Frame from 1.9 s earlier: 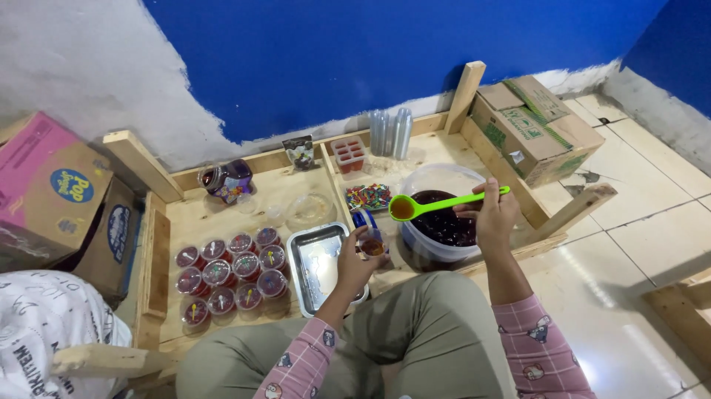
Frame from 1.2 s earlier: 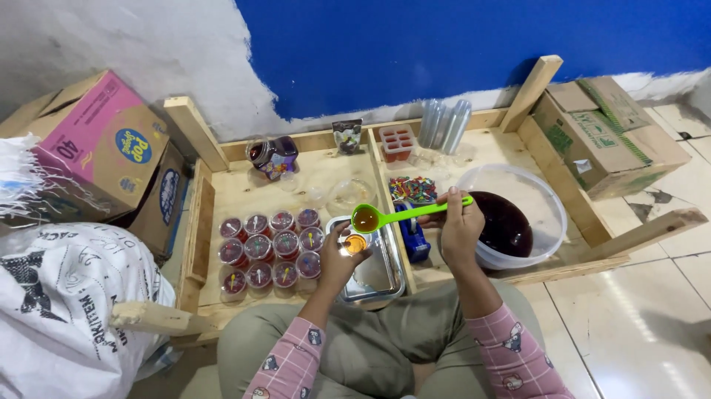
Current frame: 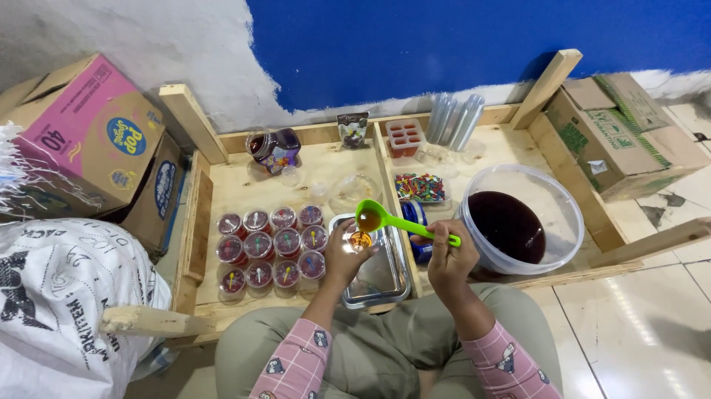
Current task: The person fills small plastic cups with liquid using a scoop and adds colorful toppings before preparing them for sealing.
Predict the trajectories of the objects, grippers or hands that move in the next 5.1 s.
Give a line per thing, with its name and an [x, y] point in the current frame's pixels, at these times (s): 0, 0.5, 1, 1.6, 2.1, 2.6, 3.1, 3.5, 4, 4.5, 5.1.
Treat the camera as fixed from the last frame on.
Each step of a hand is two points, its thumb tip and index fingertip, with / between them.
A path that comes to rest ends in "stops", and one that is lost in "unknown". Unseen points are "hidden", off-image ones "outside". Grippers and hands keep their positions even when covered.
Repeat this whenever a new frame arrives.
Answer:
green plastic scoop: [398, 223] [396, 222] [391, 227] [419, 217] [535, 212] [488, 225] [492, 228] [501, 231] [540, 232] [548, 220] [453, 215]
small clear plastic cup: [359, 241] [360, 239] [360, 239] [369, 241] [427, 244] [449, 245] [448, 247] [448, 247] [445, 248] [413, 253] [365, 245]
left hand: [376, 250]/[352, 219] [378, 250]/[355, 219] [378, 249]/[354, 218] [387, 252]/[363, 221] [446, 258]/[423, 224] [469, 261]/[446, 226] [468, 262]/[445, 227] [468, 264]/[445, 228] [467, 264]/[442, 229] [433, 268]/[408, 231] [382, 253]/[357, 222]
right hand: [444, 222]/[425, 231] [434, 238]/[422, 240] [412, 259]/[409, 253] [483, 209]/[461, 218] [578, 221]/[572, 221] [495, 236]/[487, 230] [486, 232]/[490, 234] [508, 218]/[504, 222] [584, 214]/[569, 222] [627, 211]/[608, 214] [518, 198]/[504, 206]

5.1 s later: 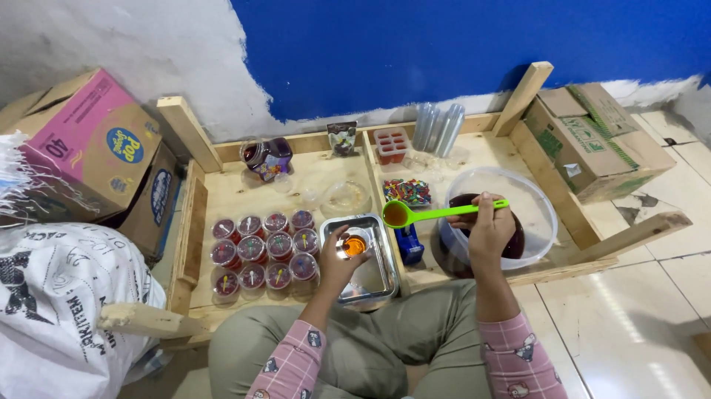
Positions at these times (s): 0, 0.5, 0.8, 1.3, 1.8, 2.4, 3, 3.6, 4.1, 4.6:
green plastic scoop: [433, 214] [397, 224] [389, 225] [380, 228] [378, 227] [377, 227] [408, 215] [503, 200] [497, 212] [506, 212]
small clear plastic cup: [352, 246] [350, 243] [350, 242] [351, 243] [351, 242] [352, 242] [356, 243] [404, 246] [432, 240] [425, 239]
left hand: [369, 253]/[345, 224] [366, 249]/[342, 225] [366, 251]/[344, 224] [366, 250]/[345, 224] [367, 251]/[345, 223] [367, 251]/[345, 223] [371, 253]/[350, 224] [420, 258]/[400, 227] [449, 255]/[431, 223] [442, 253]/[423, 221]
right hand: [492, 195]/[480, 204] [441, 207]/[429, 217] [426, 216]/[415, 223] [406, 230]/[398, 235] [400, 249]/[398, 247] [398, 256]/[394, 250] [458, 222]/[440, 227] [543, 205]/[532, 206] [517, 200]/[513, 206] [557, 206]/[541, 210]

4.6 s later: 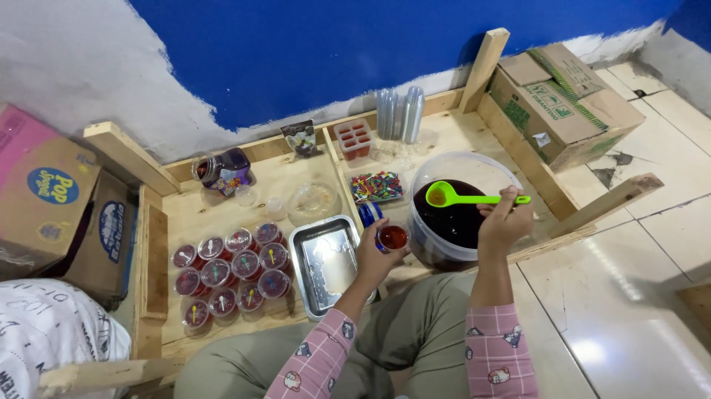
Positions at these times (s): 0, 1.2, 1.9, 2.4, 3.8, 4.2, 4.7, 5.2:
green plastic scoop: [468, 199] [322, 250] [311, 251] [345, 239] [323, 257] [317, 253] stops
small clear plastic cup: [392, 237] [318, 255] [313, 255] [325, 265] [334, 278] [333, 278] [324, 275] [324, 275]
left hand: [411, 249]/[387, 218] [335, 263]/[309, 237] [330, 262]/[303, 239] [337, 274]/[316, 252] [332, 292]/[326, 260] [331, 282]/[324, 251] [313, 225]/[303, 209] [304, 219]/[300, 206]
right hand: [517, 188]/[502, 193] [353, 258]/[350, 260] [346, 271]/[343, 266] [383, 227]/[381, 228] [352, 274]/[351, 274] [350, 269]/[348, 267] [325, 227]/[325, 223] [301, 199]/[290, 184]

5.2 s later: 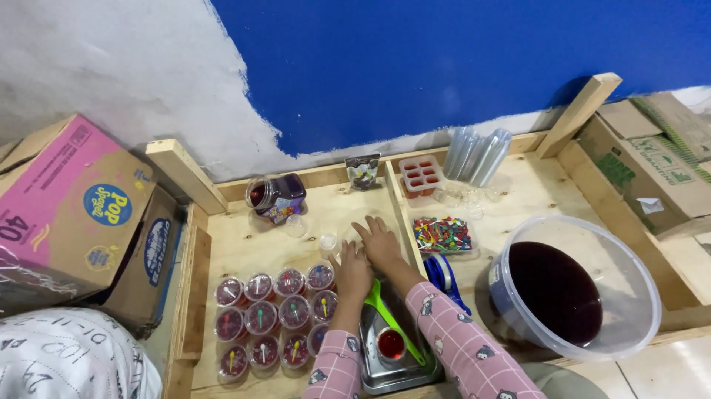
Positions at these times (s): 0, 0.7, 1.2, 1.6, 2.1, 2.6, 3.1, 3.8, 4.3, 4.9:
clear plastic cup lid: hidden hidden [366, 228] [372, 234] [374, 256] [387, 318] [386, 329] [384, 329] stops
left hand: [366, 266]/[363, 249] [372, 271]/[365, 251] [371, 248]/[346, 231] [378, 248]/[361, 233] [369, 268]/[364, 268] [379, 324]/[371, 328] [379, 328]/[363, 335] [376, 325]/[372, 323] [377, 324]/[371, 320] [371, 321]/[367, 316]
right hand: [364, 242]/[353, 223] [366, 233]/[366, 231] [378, 226]/[378, 223] [382, 232]/[389, 217] [385, 253]/[387, 245] [396, 312]/[399, 304] [394, 322]/[397, 318] [389, 332]/[384, 313] [389, 341]/[386, 309] [390, 318]/[386, 312]

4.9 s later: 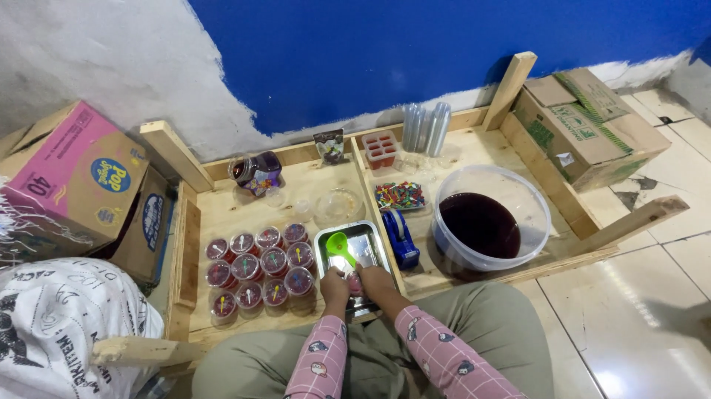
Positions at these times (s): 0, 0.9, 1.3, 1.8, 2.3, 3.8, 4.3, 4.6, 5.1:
left hand: [346, 279]/[343, 275] [346, 282]/[342, 276] [342, 286]/[341, 280] [346, 289]/[344, 273] [347, 291]/[347, 273] [343, 286]/[341, 278] [349, 288]/[338, 267] [361, 277]/[361, 260] [410, 248]/[400, 239]
right hand: [362, 275]/[360, 270] [357, 268]/[363, 280] [362, 290]/[358, 275] [358, 295]/[360, 264] [359, 294]/[363, 270] [358, 290]/[363, 266] [360, 276]/[366, 254] [416, 255]/[417, 243] [412, 252]/[411, 246]

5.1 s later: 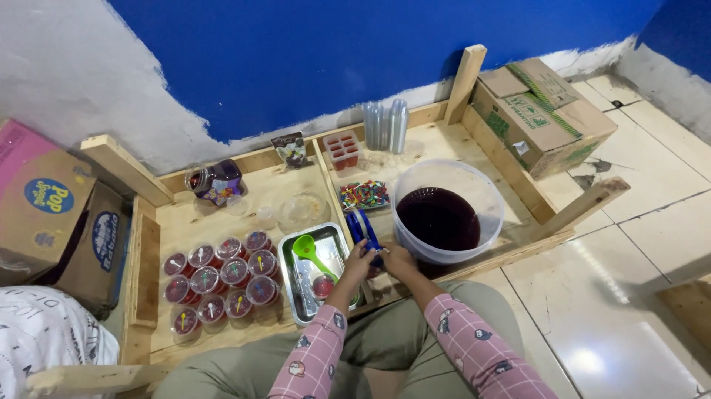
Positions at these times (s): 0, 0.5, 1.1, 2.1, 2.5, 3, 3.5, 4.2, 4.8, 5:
tiny colored plastic spoon: hidden hidden hidden hidden hidden hidden hidden [361, 196] [325, 258] [320, 290]
left hand: [375, 250]/[366, 241] [366, 245]/[363, 243] [373, 256]/[368, 253] [376, 251]/[371, 250] [369, 245]/[362, 245] [351, 203]/[354, 200] [351, 206]/[351, 213] [359, 211]/[358, 201] [316, 246]/[317, 251] [314, 283]/[311, 284]
right hand: [381, 252]/[380, 246] [376, 247]/[377, 249] [379, 252]/[381, 254] [380, 252]/[383, 256] [371, 234]/[378, 233] [363, 201]/[362, 201] [369, 203]/[368, 207] [374, 190]/[380, 189] [334, 261]/[335, 255] [330, 286]/[329, 281]

